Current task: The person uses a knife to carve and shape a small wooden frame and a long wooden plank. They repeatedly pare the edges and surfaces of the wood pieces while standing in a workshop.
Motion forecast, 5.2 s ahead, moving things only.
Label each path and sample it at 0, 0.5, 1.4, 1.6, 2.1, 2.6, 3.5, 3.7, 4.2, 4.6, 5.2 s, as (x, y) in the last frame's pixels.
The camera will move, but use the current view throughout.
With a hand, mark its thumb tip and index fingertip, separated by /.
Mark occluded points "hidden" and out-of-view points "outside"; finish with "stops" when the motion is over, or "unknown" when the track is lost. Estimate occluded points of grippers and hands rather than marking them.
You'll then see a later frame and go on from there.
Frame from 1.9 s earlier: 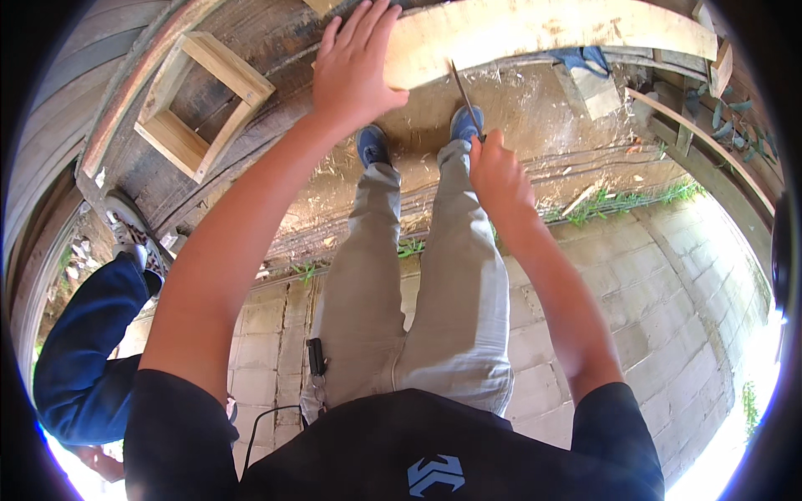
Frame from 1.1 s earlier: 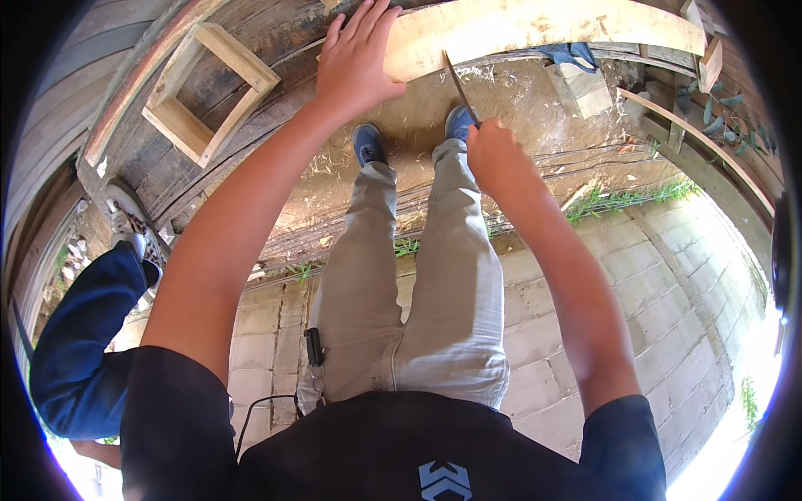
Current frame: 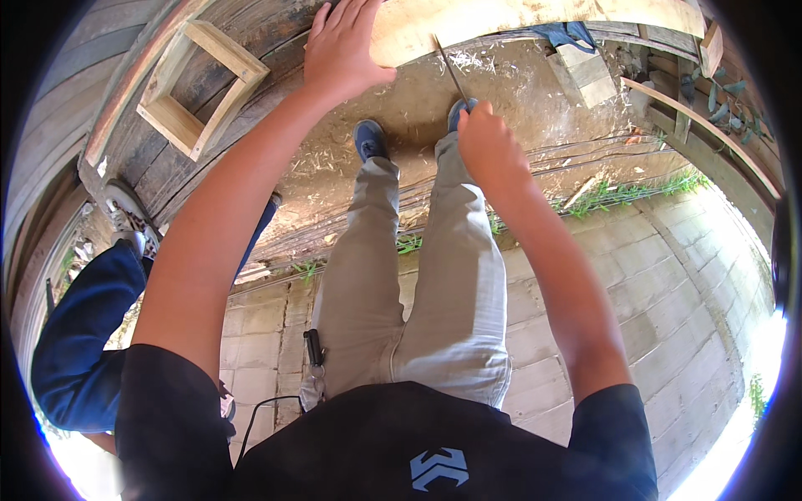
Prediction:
long pale wooden plank: (526, 10) (533, 3) outside outside outside outside outside outside (570, 3) (594, 25) (590, 103)
curved knife with wooden handle: (459, 88) (464, 91) (545, 146) (593, 132) (669, 72) (659, 15) hidden hidden hidden hidden hidden
left hand: (392, 68)/outside (390, 63)/outside (381, 78)/(343, 7) (394, 153)/(364, 107) (345, 220)/(340, 222) (336, 247)/(309, 225) (480, 314)/(453, 300) (489, 302)/(460, 290) (508, 299)/(481, 291) (475, 255)/(446, 244) (310, 183)/(307, 146)
right hand: (460, 117)/(481, 125) (473, 118)/(490, 124) (534, 167)/(540, 168) (586, 155)/(586, 147) (672, 76)/(660, 83) (661, 29)/(658, 32) outside (640, 34)/outside (651, 22)/outside (685, 56)/(670, 8) (710, 149)/(727, 93)

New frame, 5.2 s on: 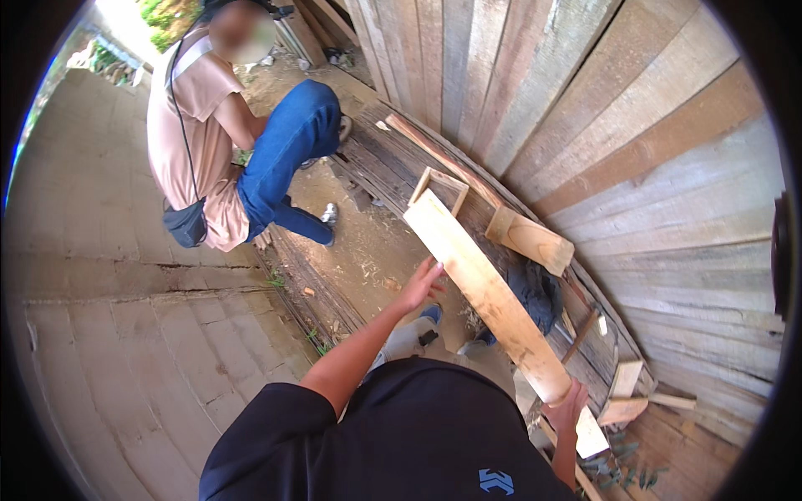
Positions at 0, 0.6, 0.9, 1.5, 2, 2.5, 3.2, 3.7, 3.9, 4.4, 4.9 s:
long pale wooden plank: (501, 311) (540, 302) (564, 305) (575, 302) (555, 296) (546, 294) (537, 303) (501, 265) (477, 235) (465, 217) (488, 212)
left hand: (440, 264)/(436, 259) (494, 234)/(498, 235) (524, 247)/(530, 222) (544, 242)/(550, 224) (500, 218)/(516, 226) (495, 223)/(501, 221) (468, 233)/(481, 229) (436, 185)/(449, 187) (414, 163)/(424, 167) (408, 150)/(420, 154) (435, 146)/(450, 151)
right hand: (548, 406)/(574, 378) (539, 414)/(576, 391) (548, 412)/(586, 393) (557, 407)/(595, 388) (553, 400)/(589, 380) (549, 399)/(589, 373) (549, 399)/(582, 372) (525, 376)/(562, 351) (507, 359)/(546, 337) (499, 343)/(534, 322) (514, 342)/(550, 325)

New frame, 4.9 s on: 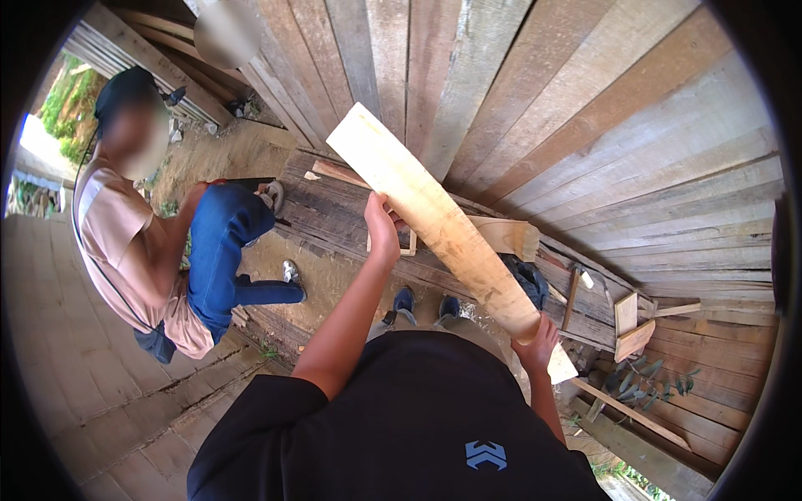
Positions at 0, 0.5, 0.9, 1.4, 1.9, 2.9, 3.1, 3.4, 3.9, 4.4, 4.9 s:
long pale wooden plank: (454, 240) (458, 264) (470, 270) (476, 251) (495, 192) (584, 120) (627, 177) (617, 250) (582, 283) (566, 294) (588, 299)
curved knife with wooden handle: (605, 292) (605, 292) (605, 292) (605, 292) (605, 292) (605, 292) (605, 292) (605, 292) (602, 289) (607, 295) (659, 292)
left hand: (380, 193)/(396, 191) (372, 202)/(384, 201) (388, 203)/(397, 201) (397, 184)/(408, 181) (482, 146)/(471, 127) (573, 165)/(573, 148) (620, 203)/(606, 188) (613, 253)/(605, 248) (592, 271)/(577, 270) (581, 279)/(565, 271) (607, 289)/(590, 285)
right hand: (516, 338)/(544, 312) (510, 346)/(532, 314) (512, 349)/(535, 318) (515, 337)/(539, 307) (514, 303)/(550, 273) (562, 347)/(564, 347) (585, 325)/(583, 327) (597, 305)/(598, 302) (597, 299)/(598, 296) (593, 308)/(594, 305) (638, 311)/(638, 307)

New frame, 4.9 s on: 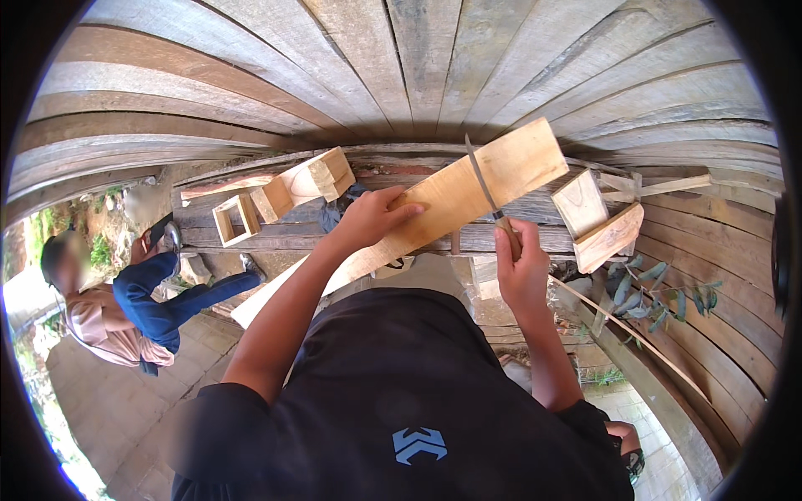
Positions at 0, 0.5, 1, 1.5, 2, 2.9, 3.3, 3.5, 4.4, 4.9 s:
long pale wooden plank: (388, 235) (384, 233) (381, 233) (388, 234) (387, 239) (368, 247) (368, 240) (373, 257) (322, 313) (319, 317)
curved knife with wooden handle: (493, 203) (501, 202) (505, 207) (519, 228) (524, 241) (531, 240) (527, 224) (509, 229) (396, 226) (383, 235)
left hand: (420, 210)/(401, 208) (433, 198)/(413, 194) (435, 196)/(415, 192) (446, 204)/(429, 189) (451, 211)/(437, 195) (478, 211)/(466, 199) (465, 211)/(454, 201) (445, 212)/(430, 201) (357, 249)/(343, 248) (355, 250)/(342, 249)
right hand: (502, 232)/(510, 222) (516, 225)/(523, 214) (521, 225)/(529, 213) (533, 239)/(541, 231) (538, 249)/(545, 242) (562, 243)/(570, 239) (568, 236)/(576, 233) (535, 231)/(541, 227) (420, 238)/(428, 227) (402, 238)/(409, 233)

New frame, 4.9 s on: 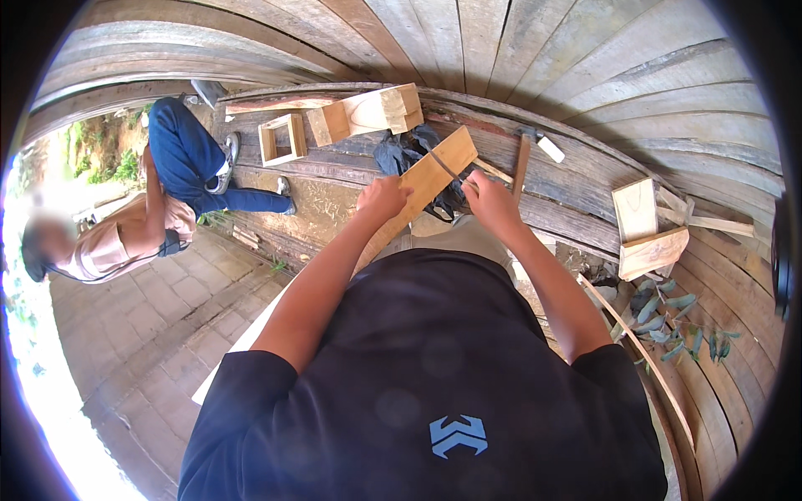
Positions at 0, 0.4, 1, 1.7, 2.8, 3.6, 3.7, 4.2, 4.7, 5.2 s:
long pale wooden plank: (355, 253) (356, 249) (356, 247) (347, 259) (353, 260) (361, 240) (361, 238) (374, 218) (376, 221) (348, 243)
curved knife with wooden handle: (454, 175) (456, 174) (448, 162) (460, 164) (472, 166) (458, 181) (459, 176) (473, 166) (474, 171) (442, 156)
left hand: (411, 189)/(396, 186) (414, 188)/(399, 184) (416, 188)/(402, 180) (423, 189)/(413, 186) (437, 184)/(426, 180) (414, 185)/(406, 173) (415, 185)/(406, 171) (421, 175)/(418, 165) (421, 174)/(419, 163) (408, 185)/(403, 173)
right hand: (466, 187)/(473, 184) (467, 185)/(473, 185) (467, 168)/(469, 165) (468, 161)/(479, 156) (489, 174)/(495, 174) (474, 189)/(480, 189) (475, 187)/(481, 188) (486, 179)/(491, 181) (487, 182)/(492, 184) (464, 164)/(471, 163)

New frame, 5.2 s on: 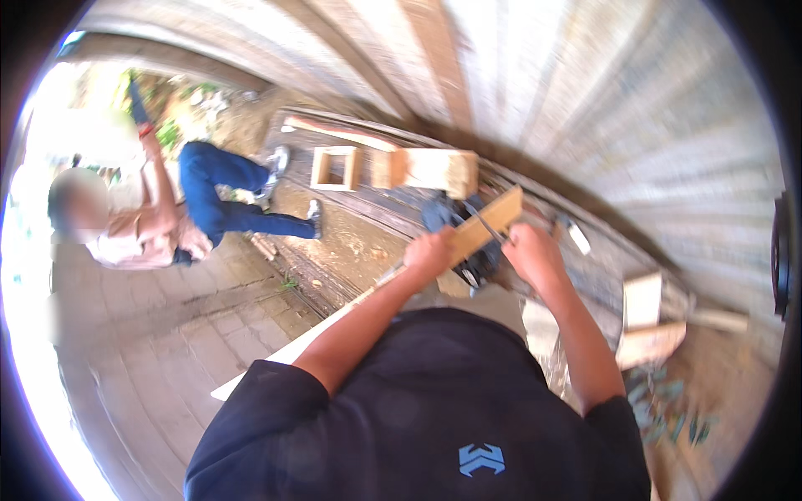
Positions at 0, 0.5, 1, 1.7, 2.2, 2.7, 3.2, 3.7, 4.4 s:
long pale wooden plank: (382, 288) (343, 333) (302, 322) (304, 320) (297, 315) (293, 313) (283, 297) (312, 281) (350, 273)
curved knife with wooden handle: (493, 233) (419, 239) (347, 233) (348, 228) (358, 229) (349, 229) (346, 229) (379, 247) (390, 236)
left hand: (451, 249)/(448, 237) (395, 265)/(399, 247) (348, 254)/(354, 241) (348, 248)/(353, 243) (342, 246)/(348, 240) (338, 243)/(344, 237) (337, 237)/(340, 234) (358, 247)/(365, 242) (381, 238)/(380, 247)
right hand: (510, 245)/(516, 245) (436, 236)/(448, 234) (348, 230)/(365, 230) (351, 230)/(366, 231) (366, 225)/(373, 228) (351, 229)/(364, 232) (348, 234)/(358, 236) (378, 257)/(390, 265) (389, 241)/(401, 248)

